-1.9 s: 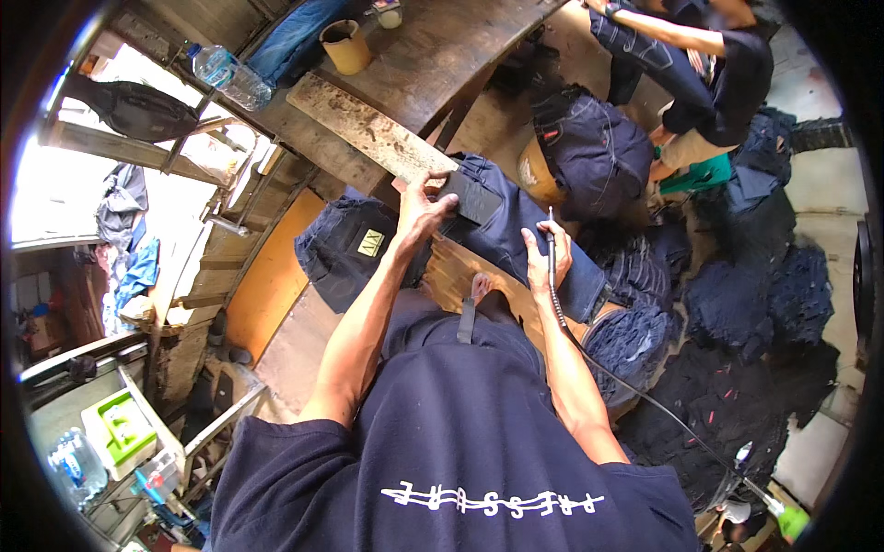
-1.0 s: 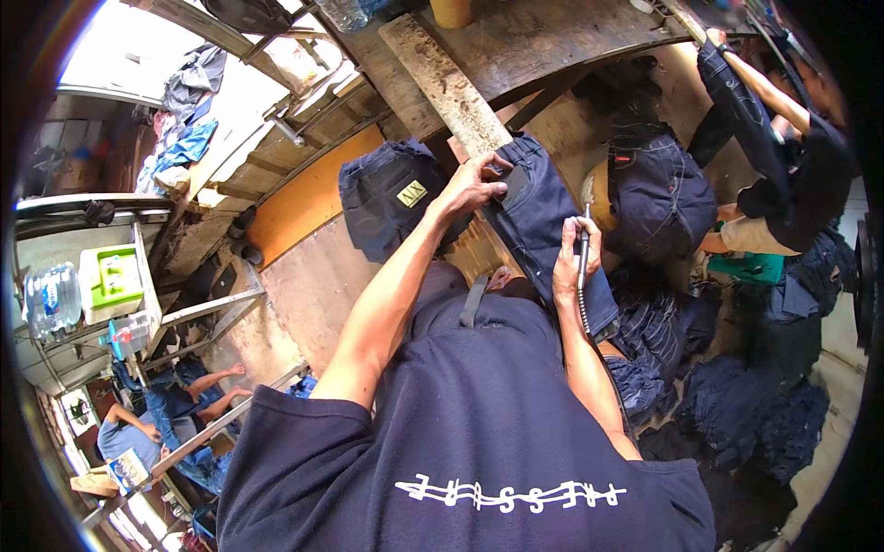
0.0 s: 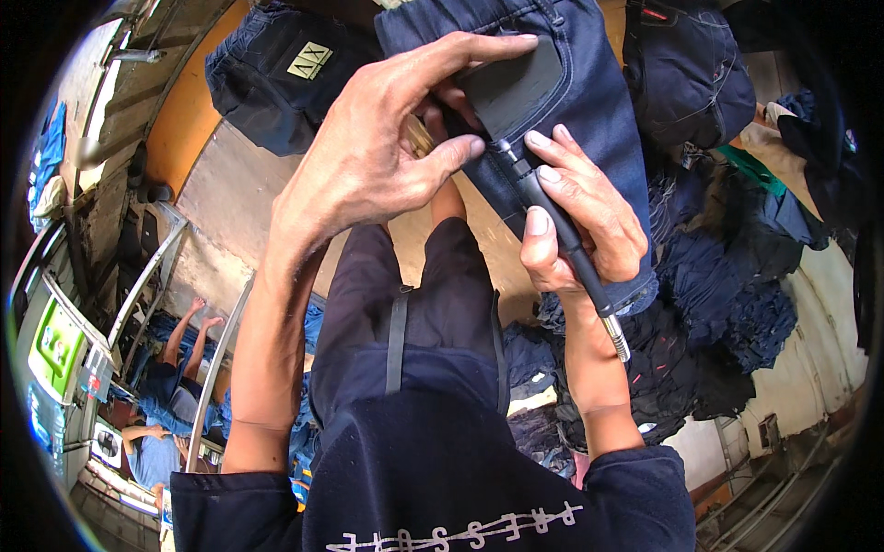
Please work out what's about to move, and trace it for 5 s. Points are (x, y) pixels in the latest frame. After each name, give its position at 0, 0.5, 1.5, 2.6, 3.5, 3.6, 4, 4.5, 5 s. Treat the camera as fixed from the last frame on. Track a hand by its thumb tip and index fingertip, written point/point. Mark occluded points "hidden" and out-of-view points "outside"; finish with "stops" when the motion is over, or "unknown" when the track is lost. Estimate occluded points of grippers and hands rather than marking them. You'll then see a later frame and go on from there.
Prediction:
black rotary grinder handpiece with flexible shaft: (559, 232) (554, 236) (608, 206) (591, 222) (613, 200) (615, 198) (610, 177) (588, 201) (685, 230)
flat black rectangular pad: (508, 86) (515, 88) (515, 86) (518, 101) (515, 101) (515, 102) (512, 87) (513, 88) (502, 70)
left hand: (482, 149)/(522, 49) (459, 134)/(533, 47) (507, 157)/(544, 42) (514, 159)/(526, 56) (522, 160)/(526, 61) (521, 161)/(522, 63) (515, 141)/(518, 49) (525, 137)/(537, 30) (467, 70)/(469, 13)
right hand: (539, 199)/(542, 171) (537, 195)/(540, 163) (589, 171)/(599, 134) (569, 191)/(576, 157) (595, 163)/(606, 125) (595, 164)/(605, 127) (588, 149)/(598, 111) (567, 170)/(570, 133) (681, 227)/(692, 185)

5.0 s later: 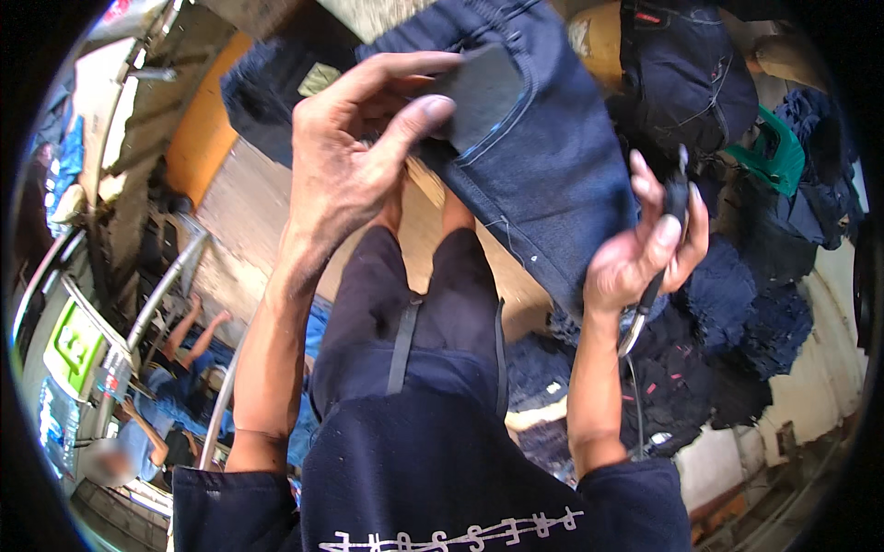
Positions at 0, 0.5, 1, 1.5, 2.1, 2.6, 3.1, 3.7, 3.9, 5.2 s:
black rotary grinder handpiece with flexible shaft: (668, 235) (619, 284) (587, 264) (607, 285) (582, 333) (579, 330) (588, 327) (598, 322) (620, 321) (603, 319)
dark denim shorts with AX logo pocket: (539, 159) (539, 159) (529, 166) (504, 143) (530, 209) (534, 228) (535, 228) (529, 211) (523, 185) (516, 184)
right hand: (664, 232)/(675, 190) (631, 248)/(630, 218) (586, 216)/(593, 186) (580, 242)/(599, 236) (573, 309)/(579, 297) (569, 306)/(574, 295) (577, 300)/(586, 287) (590, 295)/(600, 280) (613, 298)/(624, 279) (597, 297)/(604, 275)

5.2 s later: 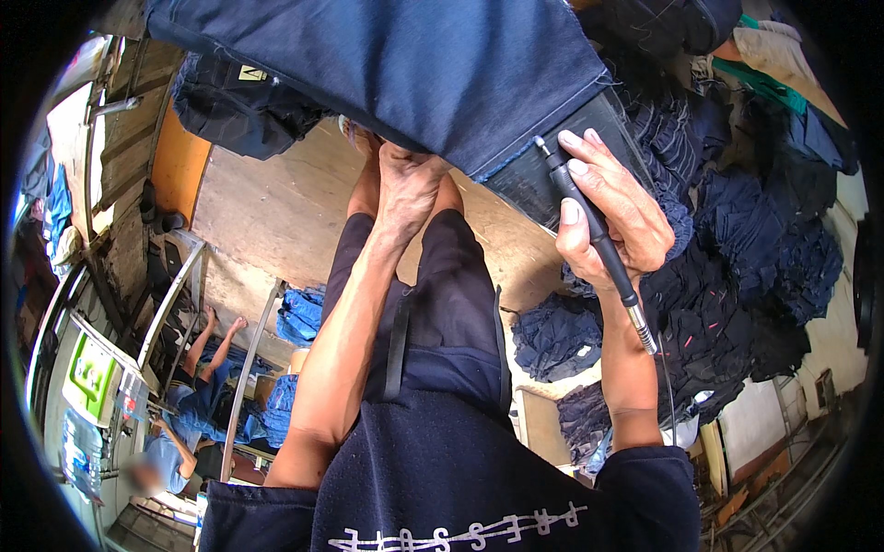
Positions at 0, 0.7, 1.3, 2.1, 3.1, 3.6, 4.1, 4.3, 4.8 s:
black rotary grinder handpiece with flexible shaft: (593, 228) (606, 218) (590, 226) (610, 212) (603, 219) (591, 243) (484, 196) (491, 217) (700, 180)
dark denim shorts with AX logo pocket: (414, 66) (408, 67) (409, 64) (412, 62) (408, 62) (413, 47) outside outside (460, 25)
left hand: (459, 149)/(454, 135) (451, 150)/(450, 129) (443, 125)/(430, 99) (455, 130)/(438, 102) (462, 135)/(440, 100) (457, 133)/(445, 104) (265, 15)/(293, 8) (233, 48)/(244, 55) outside
right hand: (576, 195)/(575, 155) (591, 185)/(594, 146) (570, 203)/(573, 170) (596, 185)/(597, 146) (584, 191)/(588, 155) (579, 210)/(580, 173) (445, 168)/(471, 140) (478, 186)/(471, 171) (689, 130)/(710, 121)

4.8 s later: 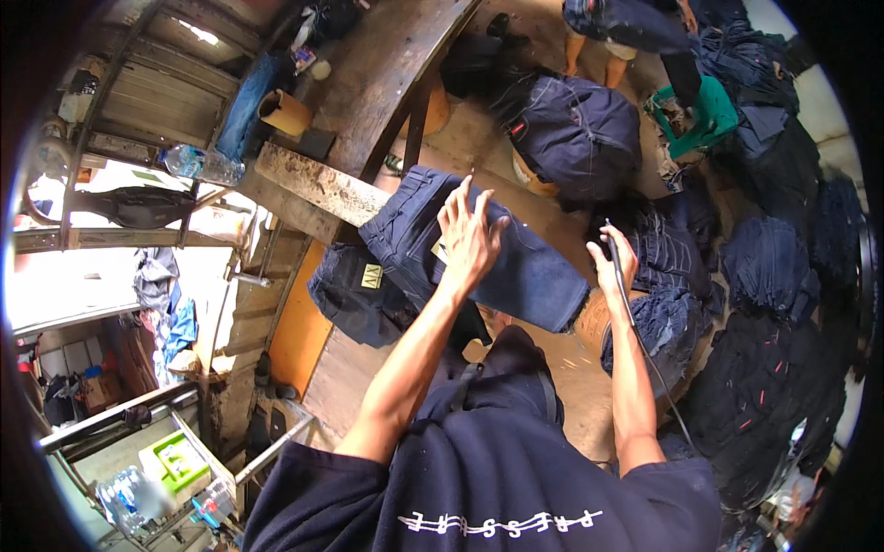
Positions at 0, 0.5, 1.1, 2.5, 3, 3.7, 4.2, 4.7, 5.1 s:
black rotary grinder handpiece with flexible shaft: (616, 262) (487, 254) (444, 267) (458, 251) (460, 248) (470, 237) (470, 234) (468, 236) (564, 284)
dark denim shorts with AX logo pocket: (477, 251) (454, 241) (433, 232) hidden hidden hidden hidden hidden (465, 249)
left hand: (501, 226)/(488, 196) (425, 247)/(413, 216) (413, 262)/(412, 216) unknown
right hand: (595, 243)/(604, 229) (469, 245)/(468, 229) (435, 261)/(429, 250) (449, 244)/(443, 231) (453, 241)/(445, 226) (463, 230)/(455, 215) (464, 228)/(457, 212) (461, 228)/(455, 213) (548, 252)/(548, 246)

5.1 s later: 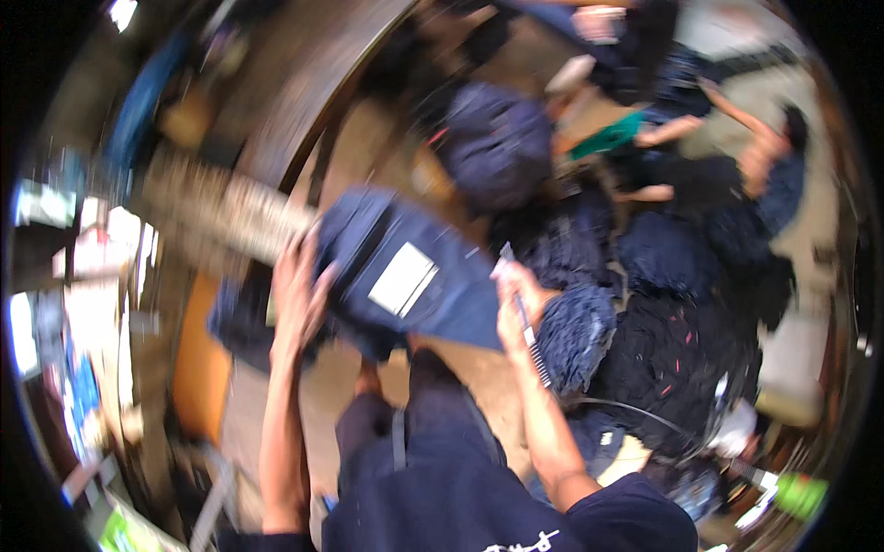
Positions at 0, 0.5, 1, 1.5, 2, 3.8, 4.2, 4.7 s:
black rotary grinder handpiece with flexible shaft: (519, 306) (540, 310) (502, 312) (478, 306) (400, 310) (400, 293) (403, 280) (408, 261)
dark denim shorts with AX logo pocket: (407, 276) (428, 290) (444, 291) (394, 277) (373, 268) (369, 286) (364, 276) (365, 274)
left hand: (329, 271)/(311, 234) (303, 273)/(294, 264) (350, 234)/(330, 224) (370, 300)/(359, 262) (358, 311)/(361, 259) (355, 311)/(353, 246) stops
right hand: (501, 275)/(499, 268) (538, 297)/(538, 291) (483, 299)/(491, 282) (451, 289)/(445, 278) (381, 306)/(371, 293) (385, 286)/(373, 270) (388, 274)/(376, 259) (393, 256)/(382, 240)

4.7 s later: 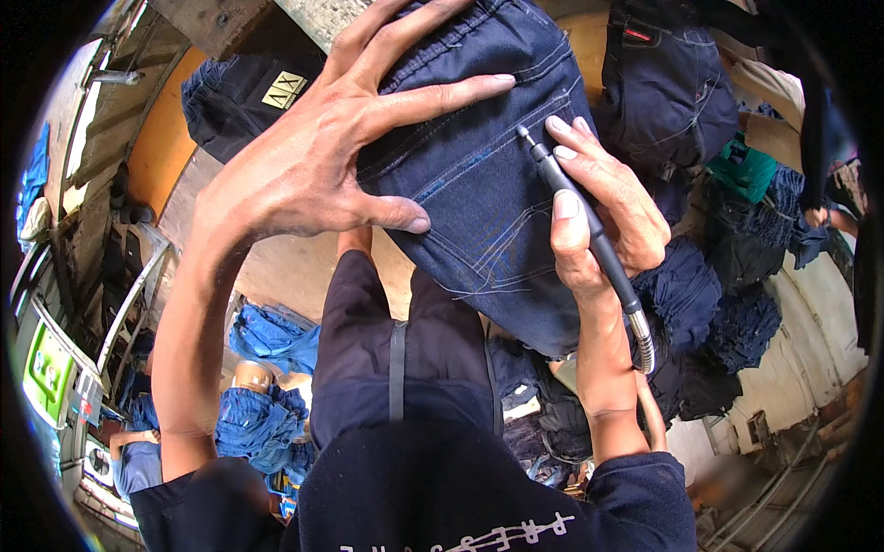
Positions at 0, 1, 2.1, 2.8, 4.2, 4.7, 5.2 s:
black rotary grinder handpiece with flexible shaft: (590, 228) (588, 227) (583, 386) (495, 413) (584, 344) (576, 374) (574, 361)
dark denim shorts with AX logo pocket: (483, 172) (485, 179) (571, 336) (236, 249) hidden hidden hidden
dark denim shorts: hidden hidden hidden hidden (596, 316) (609, 345) (615, 315)
left hand: (425, 215)/(501, 92) (421, 215)/(491, 91) (548, 351)/(548, 326) (182, 212)/(176, 194) (568, 386)/(589, 368) (610, 334)/(639, 326) (632, 256)/(648, 271)
right hand: (567, 192)/(565, 143) (565, 189)/(564, 142) (594, 369)/(601, 371) (498, 386)/(508, 380) (593, 323)/(602, 333) (589, 350)/(598, 361) (570, 351)/(608, 362)

